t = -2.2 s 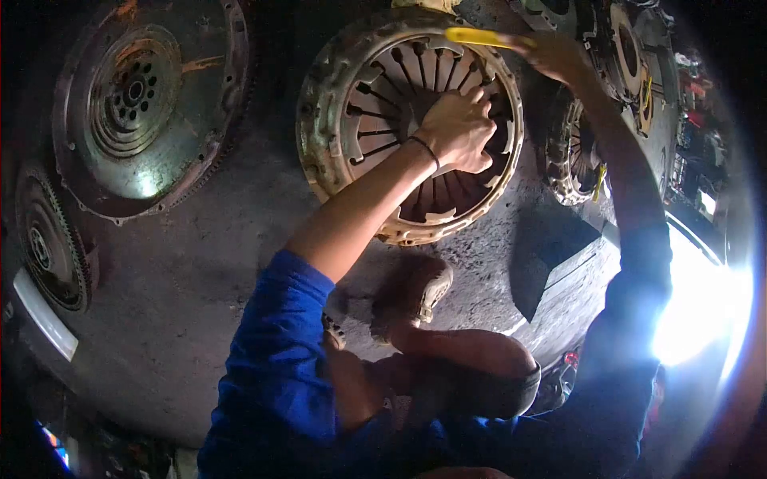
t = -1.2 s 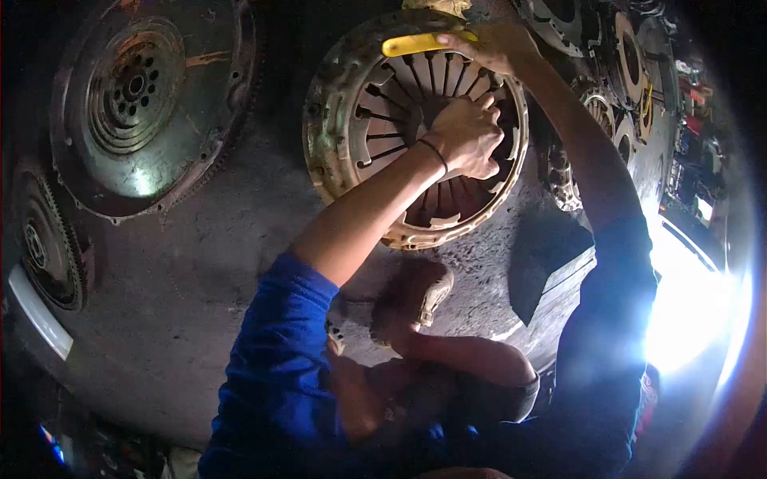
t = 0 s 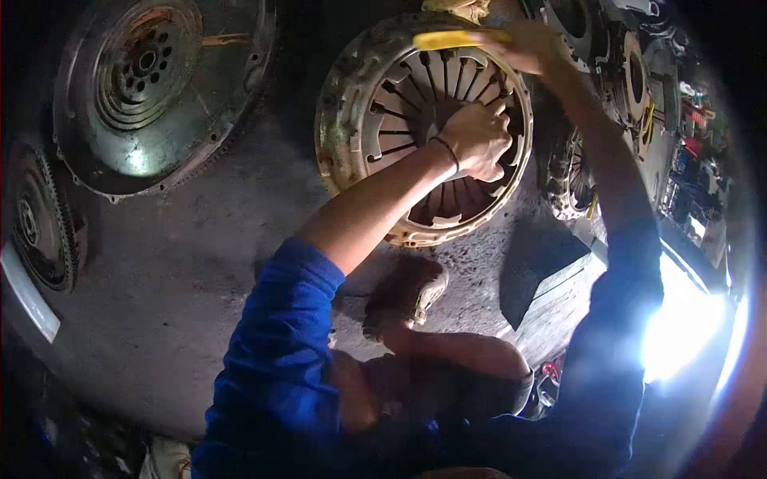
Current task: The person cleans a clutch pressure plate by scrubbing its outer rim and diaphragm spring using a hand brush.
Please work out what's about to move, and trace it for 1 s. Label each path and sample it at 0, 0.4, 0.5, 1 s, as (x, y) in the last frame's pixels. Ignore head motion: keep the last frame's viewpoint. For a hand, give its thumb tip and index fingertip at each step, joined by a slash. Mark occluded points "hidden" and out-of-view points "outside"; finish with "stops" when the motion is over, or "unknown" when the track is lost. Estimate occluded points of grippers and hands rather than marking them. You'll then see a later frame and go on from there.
yellow hand brush: (465, 38) (533, 40) (435, 44) (390, 34)
right hand: (475, 38)/(497, 43) (531, 50)/(533, 35) (466, 44)/(480, 37) (408, 38)/(438, 38)

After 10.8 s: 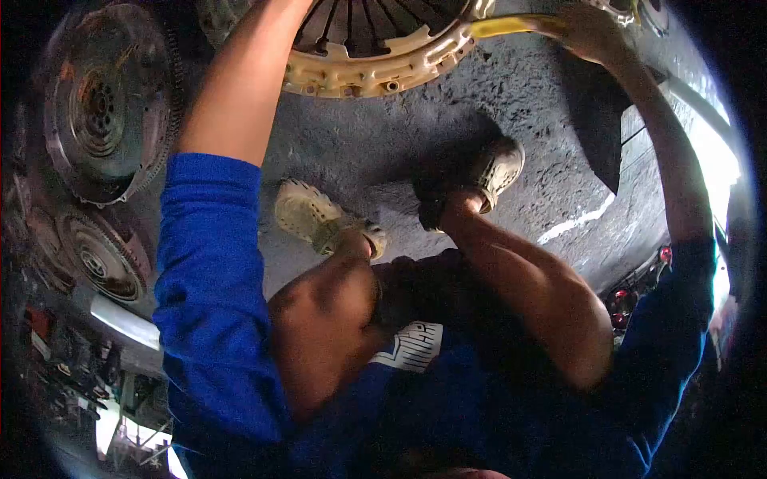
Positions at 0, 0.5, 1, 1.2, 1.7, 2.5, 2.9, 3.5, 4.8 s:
yellow hand brush: hidden hidden (500, 126) (454, 56) (461, 18) (468, 52) (468, 12) (512, 74) (524, 4)

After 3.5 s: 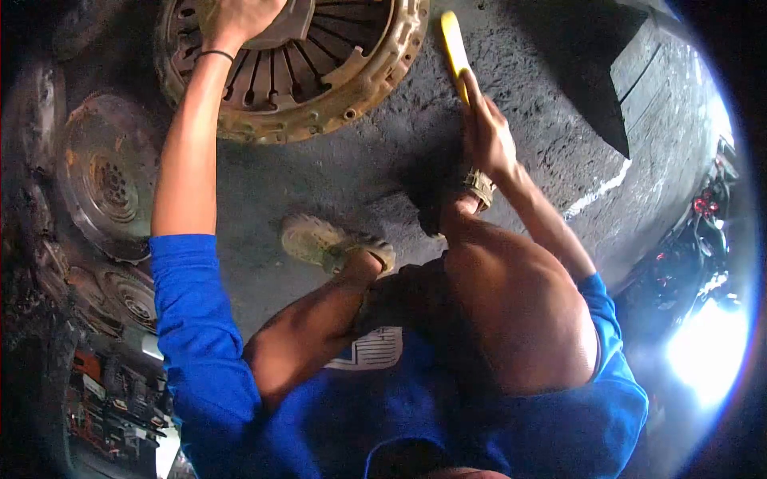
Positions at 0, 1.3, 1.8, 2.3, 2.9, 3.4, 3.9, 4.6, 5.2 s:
yellow hand brush: (460, 66) outside outside outside (397, 16) (397, 20) outside (428, 1) (446, 4)
right hand: (463, 109)/(458, 67) (459, 30)/outside (447, 35)/outside (455, 36)/outside (457, 33)/(423, 1) (458, 39)/(417, 5) (461, 36)/outside outside (473, 49)/(453, 5)

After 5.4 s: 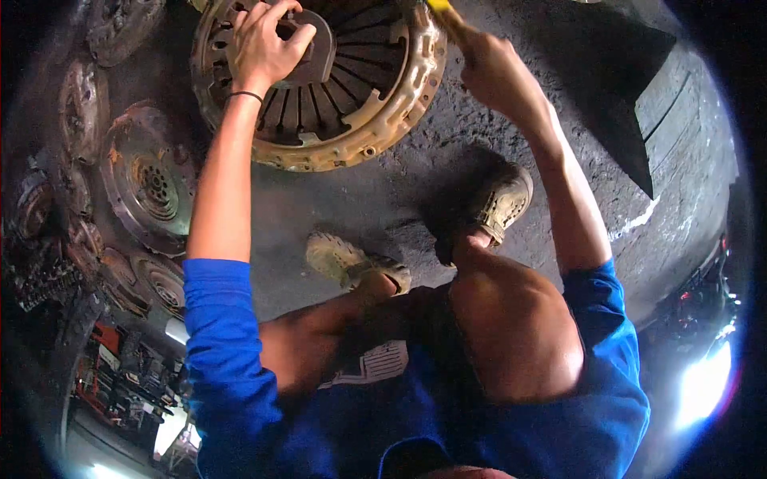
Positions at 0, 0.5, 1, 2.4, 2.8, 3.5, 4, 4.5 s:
yellow hand brush: (445, 12) (466, 96) (428, 46) (490, 23) (460, 37) (464, 53) (481, 78) (442, 4)
right hand: (480, 74)/(451, 34) (498, 157)/(475, 95) (464, 99)/(441, 46) (495, 53)/(493, 25) (480, 86)/(468, 51) (475, 90)/(467, 61) (498, 106)/(489, 78) (458, 46)/(448, 7)

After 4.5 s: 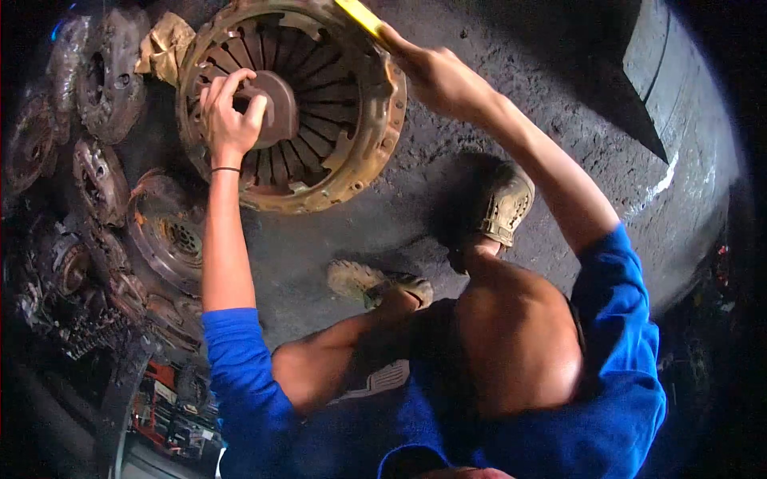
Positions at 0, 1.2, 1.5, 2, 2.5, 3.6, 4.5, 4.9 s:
yellow hand brush: (374, 26) (286, 12) (305, 17) (330, 23) (303, 34) (386, 62) (370, 82) (355, 68)
right hand: (404, 64)/(381, 27) (305, 33)/(261, 11) outside (379, 58)/(336, 21) (333, 57)/(291, 25) (444, 103)/(390, 54) (411, 142)/(384, 82) (374, 111)/(375, 59)

